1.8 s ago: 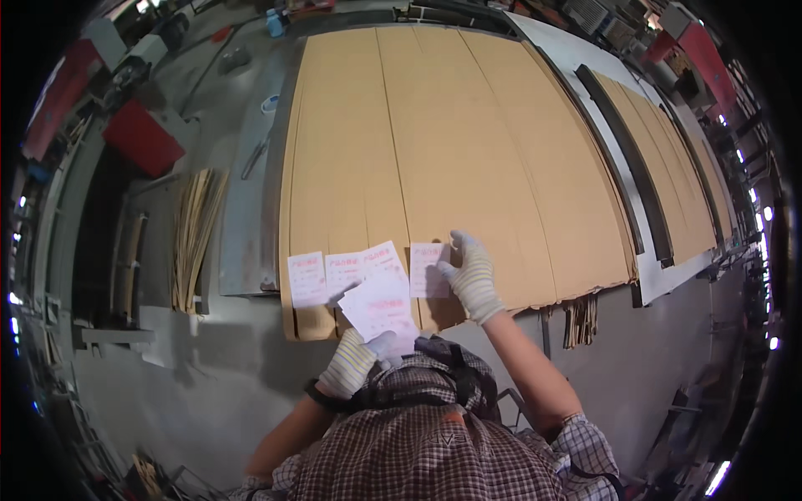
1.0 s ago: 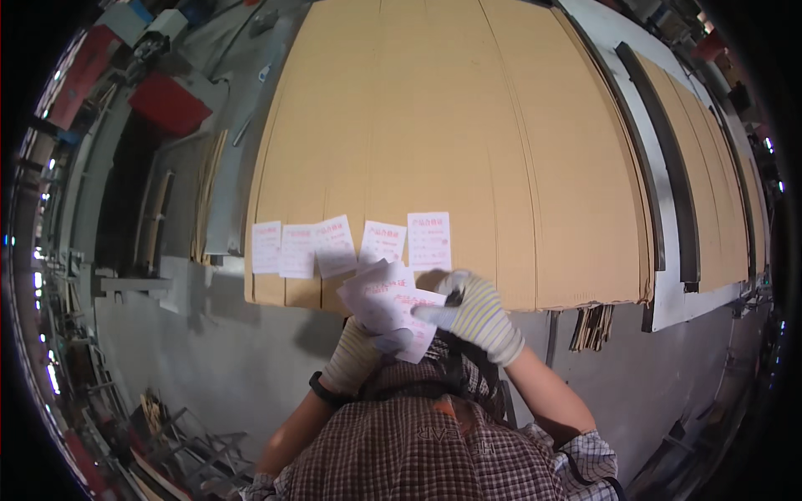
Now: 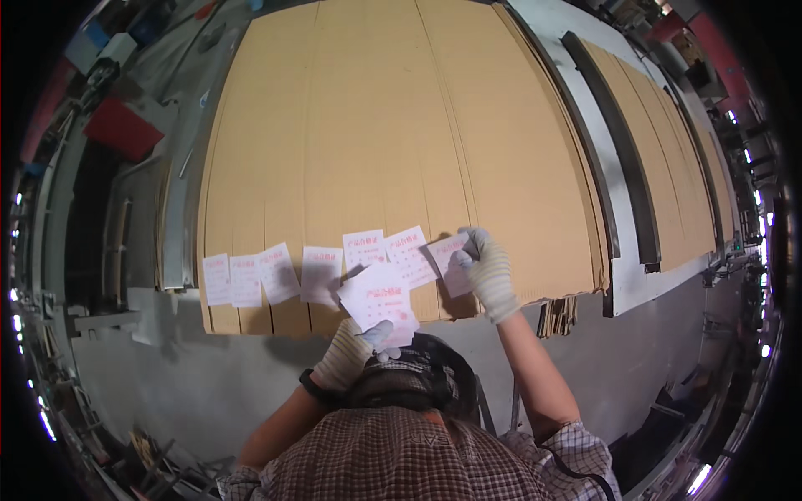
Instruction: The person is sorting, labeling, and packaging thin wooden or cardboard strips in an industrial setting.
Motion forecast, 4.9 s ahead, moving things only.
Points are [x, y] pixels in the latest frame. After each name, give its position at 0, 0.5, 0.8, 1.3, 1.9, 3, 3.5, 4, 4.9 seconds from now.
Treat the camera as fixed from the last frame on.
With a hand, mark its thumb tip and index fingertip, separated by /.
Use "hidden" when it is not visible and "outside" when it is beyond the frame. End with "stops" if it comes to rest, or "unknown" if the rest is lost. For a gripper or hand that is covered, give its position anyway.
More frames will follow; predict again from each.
stack of white paper labels: [378, 304] [413, 295] [441, 289] [481, 314] [508, 303] [539, 288] [503, 293] [178, 254] [176, 245]
white label with red print: [454, 263] [450, 245] stops
white label with red print: hidden [473, 291] [488, 249] [487, 238] stops
left hand: [392, 325]/[400, 321] [420, 309]/[428, 304] [452, 310]/[454, 296] [494, 330]/[490, 327] [522, 319]/[516, 317] [547, 295]/[544, 296] [510, 308]/[511, 298] [180, 263]/[183, 255] [204, 230]/[198, 236]
right hand: [452, 256]/[458, 240] [479, 282]/[481, 276] [497, 248]/[503, 237] [527, 225]/[530, 217] [549, 234]/[550, 222] [560, 293]/[554, 275] [555, 280]/[551, 278] [595, 236]/[602, 228] [611, 201]/[614, 210]

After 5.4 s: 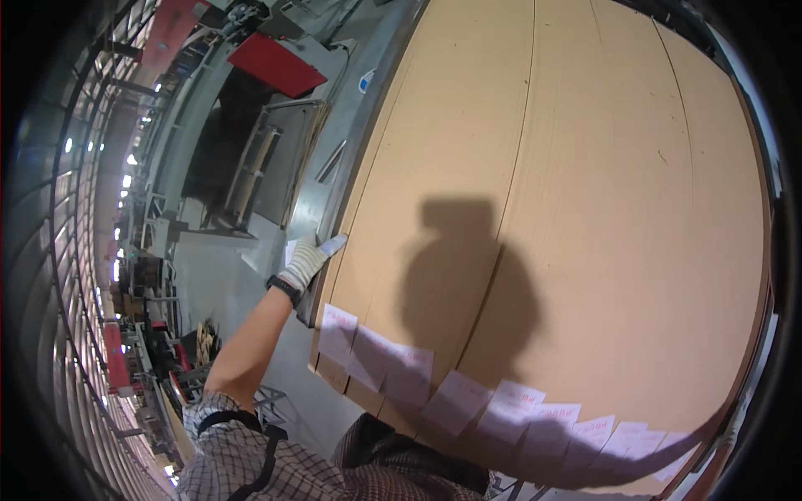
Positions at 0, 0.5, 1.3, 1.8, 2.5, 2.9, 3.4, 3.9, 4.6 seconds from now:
bundle of cardboard strips: [388, 163] [388, 163] [433, 142] [414, 135] [427, 140] [454, 209] [484, 271] [506, 278] [506, 278]
worn red bench: hidden outside outside [362, 492] [339, 464] [332, 469] [298, 463] stops
white label with red print: [337, 334] [337, 334] [337, 334] [343, 327] [343, 356] [337, 396] [338, 413] [315, 413] [315, 413]
left hand: [338, 240]/[325, 245] [340, 357]/[351, 346] [360, 304]/[366, 292] [365, 334]/[386, 327] [357, 361]/[374, 350] [338, 409]/[349, 389] [337, 420]/[349, 402] [299, 259]/[290, 228] [345, 96]/[345, 91]
right hand: [741, 391]/[741, 391] [434, 493]/[443, 494] [327, 461]/[331, 464] outside [383, 477]/[375, 473] [385, 462]/[392, 461] [352, 424]/[362, 414] [364, 397]/[382, 381] [348, 421]/[364, 407]

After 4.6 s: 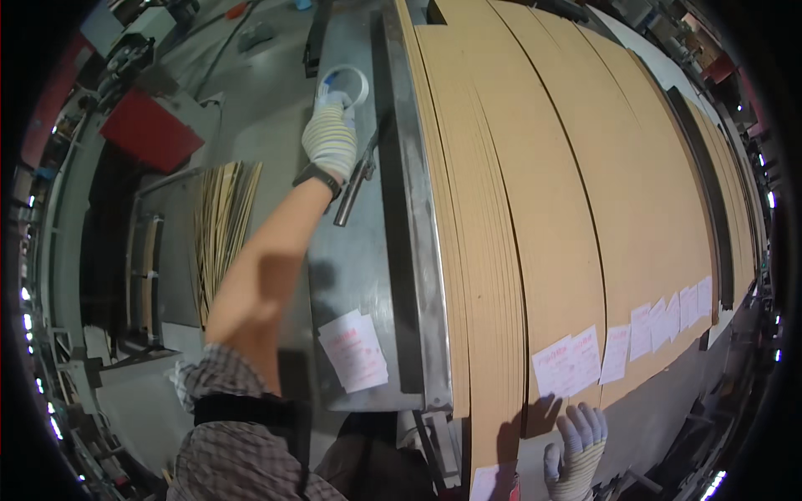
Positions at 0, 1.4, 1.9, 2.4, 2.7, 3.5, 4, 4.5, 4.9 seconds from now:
bundle of cardboard strips: [482, 263] [482, 263] [485, 317] [465, 325] [474, 346] [487, 445] [487, 445] [487, 445] [494, 440]
roll of white tape: [345, 86] [454, 463] [434, 489] [542, 478] [522, 443] outside outside outside [522, 445]
white label with red print: [491, 483] [491, 483] [497, 469] [482, 449] [488, 462] outside stops
left hand: [346, 107]/[342, 103] [455, 457]/[456, 442] [429, 481]/[438, 469] [481, 487]/[474, 460] [480, 462]/[482, 440] outside [478, 426]/[488, 421] [460, 488]/[468, 472] [478, 467]/[473, 434]
right hand: [553, 449]/[565, 420] [512, 461]/[521, 461] [466, 489]/[503, 468] [509, 486]/[508, 479] [514, 441]/[507, 448] outside [520, 460]/[547, 443] outside [504, 437]/[511, 436]

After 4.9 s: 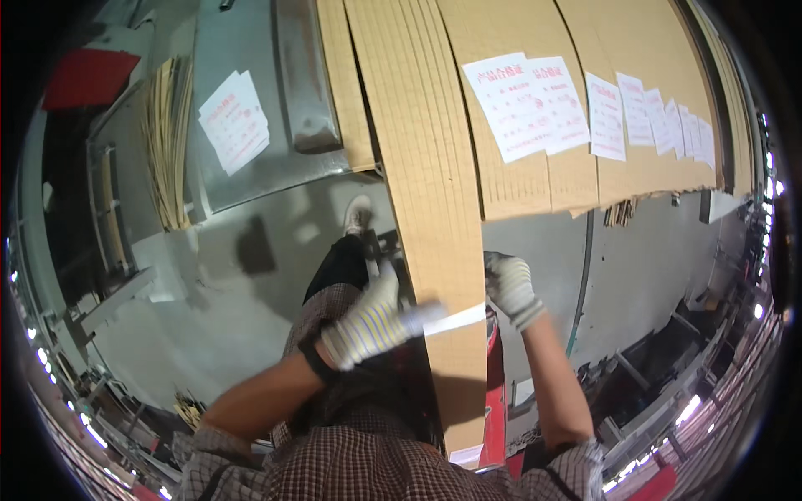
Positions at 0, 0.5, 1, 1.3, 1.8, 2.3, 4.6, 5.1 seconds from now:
bundle of cardboard strips: [442, 244] [449, 379] [448, 396] [448, 396] [451, 340] [442, 357] [399, 487] [332, 485]
roll of white tape: [494, 269] [487, 272] [476, 356] [511, 296] [507, 306] [440, 361] hidden hidden
white label with red print: [465, 457] hidden hidden hidden hidden hidden outside outside
left hand: [428, 293]/[418, 245] [447, 293]/[443, 265] [378, 395]/[372, 397] [426, 318]/[425, 305] [486, 281]/[500, 263] [418, 360]/[418, 346] [356, 447]/[400, 442] [331, 470]/[352, 464]
right hand: [470, 261]/[479, 262] [445, 291]/[457, 269] [473, 400]/[444, 386] [492, 308]/[497, 291] [430, 352]/[492, 320] [416, 359]/[475, 321] outside [343, 435]/[358, 418]

